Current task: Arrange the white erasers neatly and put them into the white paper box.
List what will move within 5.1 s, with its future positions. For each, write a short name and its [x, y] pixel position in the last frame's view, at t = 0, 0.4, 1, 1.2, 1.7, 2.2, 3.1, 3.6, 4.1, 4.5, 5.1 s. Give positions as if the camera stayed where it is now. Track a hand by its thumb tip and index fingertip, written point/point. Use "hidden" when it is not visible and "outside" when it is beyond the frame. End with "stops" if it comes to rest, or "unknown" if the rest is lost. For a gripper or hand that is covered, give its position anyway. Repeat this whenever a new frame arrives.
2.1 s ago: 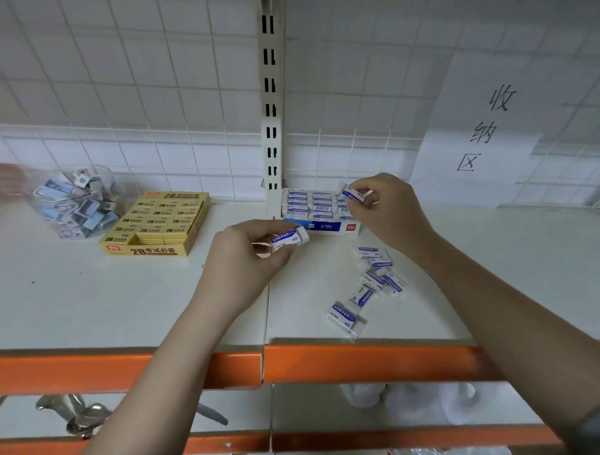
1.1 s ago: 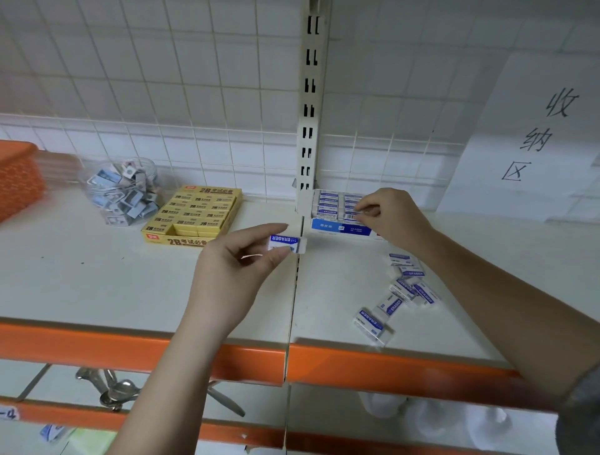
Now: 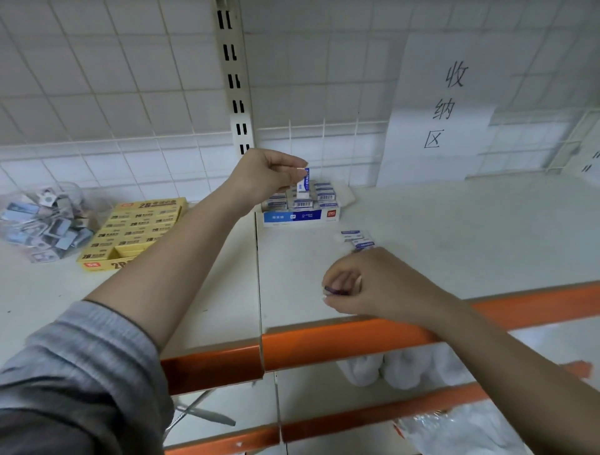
white eraser with blue sleeve: [303, 183] [322, 188] [330, 202] [328, 200] [331, 201] [331, 201] hidden hidden hidden hidden hidden
white eraser with blue sleeve: [332, 294] [401, 259] [417, 255] [416, 254] [413, 221] [406, 204] [283, 200] [277, 206] stops
white eraser with blue sleeve: [347, 276] [347, 276] [347, 276] [347, 276] [347, 276] [345, 275] [243, 263] [229, 258] [241, 234] [302, 194] [304, 202]
left hand: [303, 173]/[305, 164] [326, 178]/[327, 172] [335, 193]/[340, 192] [331, 194]/[335, 193] [339, 244]/[344, 241] [360, 277]/[335, 265] [244, 266]/[242, 261] [231, 263]/[232, 254] [239, 240]/[240, 226] [297, 197]/[297, 185] [301, 202]/[304, 199]
right hand: [323, 299]/[323, 295] [396, 247]/[389, 232] [415, 244]/[413, 235] [415, 243]/[414, 234] [419, 202]/[422, 206] [411, 188]/[412, 187] [282, 200]/[289, 193] [284, 197]/[284, 203] [308, 193]/[311, 196] [359, 251]/[356, 251] [350, 270]/[353, 253]

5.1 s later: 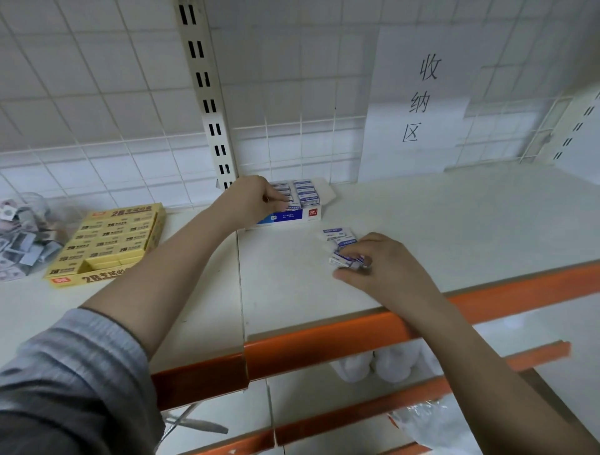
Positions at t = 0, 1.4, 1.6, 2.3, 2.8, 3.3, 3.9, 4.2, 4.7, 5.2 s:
white eraser with blue sleeve: [345, 262] [400, 245] [404, 242] [323, 194] [313, 198] [310, 202] stops
white eraser with blue sleeve: [335, 233] [337, 231] [331, 230] [257, 251] [244, 257] [247, 254] [243, 235] [241, 222] [235, 223] [236, 232]
left hand: [281, 203]/[285, 199] [326, 229]/[322, 237] [329, 231]/[325, 239] [245, 264]/[258, 235] [235, 264]/[247, 245] [237, 262]/[248, 241] [231, 242]/[240, 221] [230, 229]/[239, 209] [225, 228]/[235, 210] [227, 238]/[233, 219]
right hand: [334, 270]/[335, 252] [412, 231]/[405, 244] [416, 230]/[412, 239] [328, 197]/[331, 185] [318, 199]/[319, 190] [314, 199]/[313, 200] [314, 199]/[319, 202] [316, 196]/[312, 191] [318, 203]/[313, 194] [316, 211]/[314, 199]

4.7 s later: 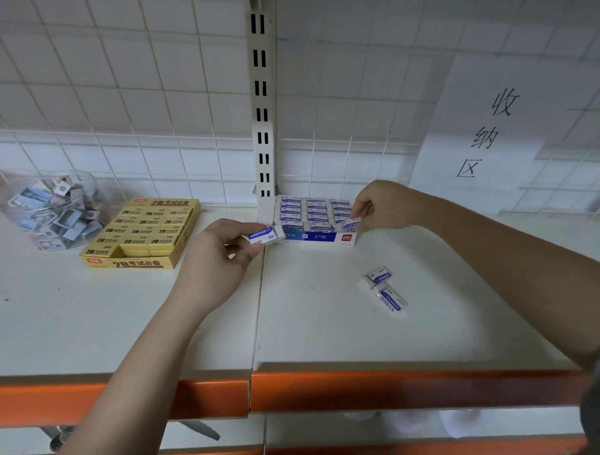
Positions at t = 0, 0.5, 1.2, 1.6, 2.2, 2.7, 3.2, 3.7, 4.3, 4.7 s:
white eraser with blue sleeve: [265, 235] [264, 245] [308, 291] [316, 297] [316, 297] [316, 297] [316, 297] [316, 297] [316, 293] [285, 272]
white eraser with blue sleeve: [378, 276] [378, 276] [378, 276] [378, 276] [378, 276] [378, 276] [378, 276] [378, 276] [378, 276] [360, 223]
left hand: [254, 241]/[268, 225] [255, 251]/[264, 233] [300, 294]/[315, 283] [312, 282]/[320, 262] [309, 234]/[319, 218] [305, 234]/[316, 218] [301, 237]/[317, 218] [313, 247]/[327, 238] [324, 304]/[321, 295] [282, 278]/[292, 262]
right hand: [354, 228]/[350, 217] [350, 236]/[350, 223] [328, 227]/[334, 224] [336, 223]/[340, 217] [344, 224]/[338, 212] [349, 222]/[347, 222] [362, 226]/[349, 223] [371, 235]/[356, 229] [381, 279]/[364, 274] [366, 229]/[357, 217]

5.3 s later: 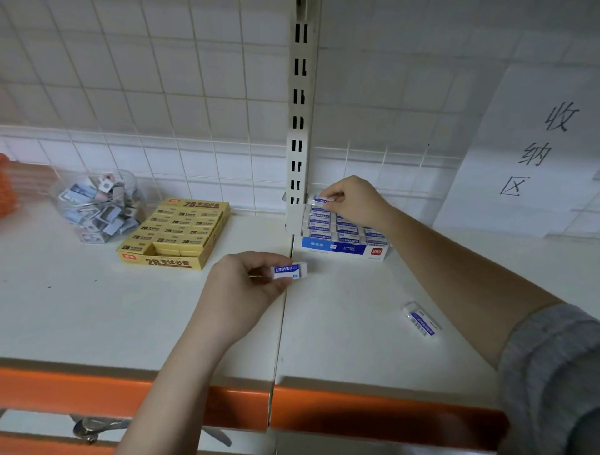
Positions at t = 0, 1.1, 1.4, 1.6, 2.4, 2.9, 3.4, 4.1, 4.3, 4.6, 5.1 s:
white eraser with blue sleeve: [290, 271] [356, 193] [349, 202] [351, 206] [348, 209] stops
white eraser with blue sleeve: [422, 321] [422, 322] [421, 321] [419, 318] [415, 317] [419, 298] [411, 221] [374, 212] stops
left hand: [289, 276]/[296, 264] [362, 192]/[368, 188] [355, 199]/[359, 196] [358, 200]/[361, 204] [346, 211]/[347, 206] [349, 193]/[353, 195] [318, 236]/[327, 234] [298, 300]/[309, 296] [289, 274]/[304, 264] [318, 235]/[322, 223] [322, 198]/[322, 186]
right hand: [324, 202]/[320, 196] [408, 332]/[419, 317] [417, 329]/[415, 312] [415, 327]/[413, 313] [413, 324]/[406, 313] [417, 301]/[410, 287] [408, 223]/[400, 211] [374, 214]/[367, 206] [371, 214]/[367, 204] [351, 212]/[352, 200] [357, 216]/[358, 199]

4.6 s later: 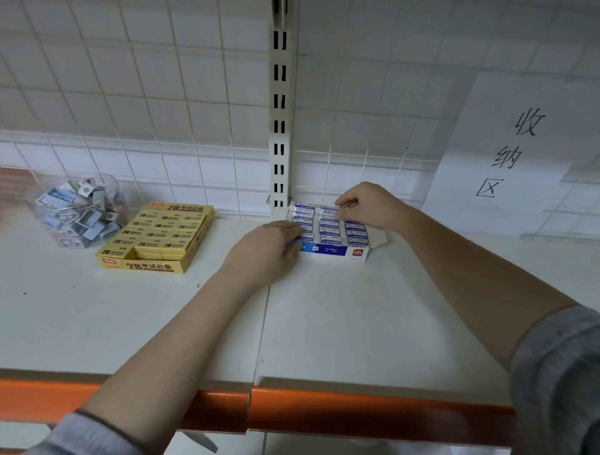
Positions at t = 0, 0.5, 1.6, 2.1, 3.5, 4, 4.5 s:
left hand: [299, 236]/[305, 225] [304, 200]/[304, 189] [300, 239]/[304, 215] [237, 295]/[242, 267] [195, 259]/[205, 232] [149, 270]/[148, 236] [125, 271]/[134, 243]
right hand: [333, 214]/[335, 202] [339, 218]/[340, 202] [364, 229]/[359, 233] [352, 271]/[355, 249] [287, 249]/[301, 237] [206, 251]/[215, 234] [206, 246]/[216, 237]

